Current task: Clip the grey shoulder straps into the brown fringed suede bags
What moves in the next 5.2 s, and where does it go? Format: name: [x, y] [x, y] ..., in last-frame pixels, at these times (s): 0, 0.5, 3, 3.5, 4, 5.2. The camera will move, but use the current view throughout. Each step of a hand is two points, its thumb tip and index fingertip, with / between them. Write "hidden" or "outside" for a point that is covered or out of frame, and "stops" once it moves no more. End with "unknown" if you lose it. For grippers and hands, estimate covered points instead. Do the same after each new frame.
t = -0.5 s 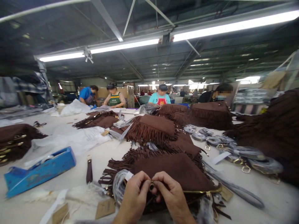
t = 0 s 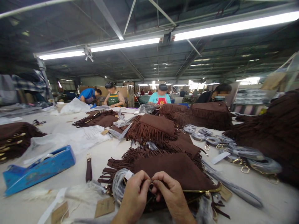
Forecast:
brown fringed suede bag: [171, 173] [171, 173] [168, 178] [179, 177] [184, 185] [232, 142]
right hand: [153, 179]/[152, 184] [155, 183]/[153, 191] [201, 195]/[193, 192] [221, 197]/[212, 193] [216, 208]/[215, 208] [241, 79]/[245, 79]

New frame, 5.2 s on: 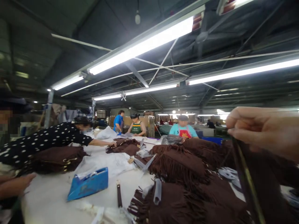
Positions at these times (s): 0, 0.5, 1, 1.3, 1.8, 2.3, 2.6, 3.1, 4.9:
brown fringed suede bag: [257, 184] [156, 154] [121, 144] stops
brown fringed suede bag: [178, 205] [178, 205] [178, 205] [183, 206] [192, 213] [216, 222] [216, 222] outside [195, 209]

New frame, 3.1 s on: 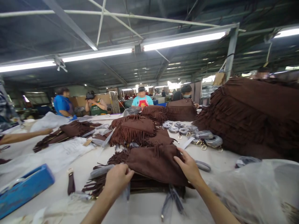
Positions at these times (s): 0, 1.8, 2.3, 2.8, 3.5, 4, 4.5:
brown fringed suede bag: [156, 164] [143, 161] stops
left hand: [130, 171]/[128, 178] [102, 185]/[109, 180] outside/[50, 212] [40, 220]/[47, 219] [44, 220]/[48, 222] unknown

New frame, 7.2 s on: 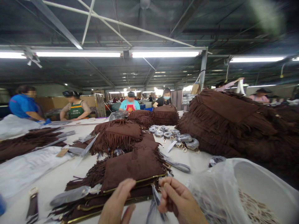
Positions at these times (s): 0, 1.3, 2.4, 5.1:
brown fringed suede bag: [131, 168] [130, 163] [127, 165] [138, 164]
coiled grey shoulder strap: [185, 138] [185, 138] [185, 138] [122, 144]
left hand: [132, 206]/[136, 188] [115, 164]/[111, 169] [114, 165]/[111, 171] [123, 141]/[123, 144]
right hand: [162, 186]/[158, 188] [118, 174]/[116, 180] [123, 178]/[122, 184] [108, 193]/[107, 193]

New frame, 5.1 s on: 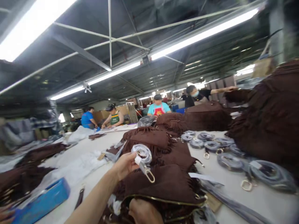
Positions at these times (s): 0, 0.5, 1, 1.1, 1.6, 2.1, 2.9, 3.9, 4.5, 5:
brown fringed suede bag: [159, 187] [148, 192] [140, 183] stops
coiled grey shoulder strap: [142, 155] [120, 183] [119, 181] [119, 182] [120, 195] [118, 191] [114, 188] [107, 194] [108, 195] [107, 196]
thin plastic loop fastener: hidden hidden [135, 190] [136, 189] [138, 193] [136, 189] hidden [132, 203] [135, 187] [133, 195]
left hand: [142, 152]/[143, 155] [125, 194]/[135, 186] [124, 185]/[127, 188] [125, 187]/[127, 190] [132, 197]/[137, 187] [127, 191]/[130, 192] [127, 191]/[134, 190] [133, 200]/[133, 212] [134, 196]/[136, 203] [133, 192]/[134, 200]
right hand: [129, 211]/[128, 211] [135, 214]/[133, 221] [133, 198]/[135, 185] [135, 195]/[139, 177] [135, 194]/[139, 199] [134, 191]/[139, 188] [133, 196]/[142, 172] [130, 182]/[134, 173] [132, 181]/[135, 178] [129, 188]/[134, 189]

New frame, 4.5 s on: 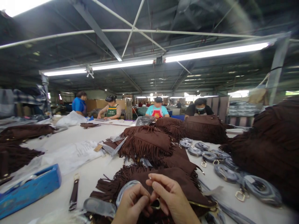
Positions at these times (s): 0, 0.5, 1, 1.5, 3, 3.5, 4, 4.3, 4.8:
brown fringed suede bag: [166, 184] [166, 184] [166, 184] [166, 184] [166, 184] [166, 184] [163, 190] [157, 189] [161, 191]
coiled grey shoulder strap: [128, 192] [127, 193] [127, 194] [126, 194] [129, 198] [135, 190] [147, 178] [158, 217] [152, 203]
thin plastic loop fastener: [151, 187] [148, 195] [146, 192] [146, 192] hidden hidden hidden hidden hidden
left hand: [151, 195]/[148, 203] [147, 191]/[146, 199] [145, 192]/[145, 203] [145, 193]/[144, 204] [125, 196]/[135, 184] [122, 200]/[134, 191] [138, 211]/[142, 183] [141, 198]/[146, 195] [140, 186]/[143, 187]
right hand: [153, 181]/[148, 177] [149, 187]/[148, 188] [147, 189]/[147, 196] [148, 190]/[147, 197] [151, 187]/[145, 188] [150, 199]/[145, 183] [155, 197]/[152, 189] outside/[163, 222] [171, 222]/[161, 211]

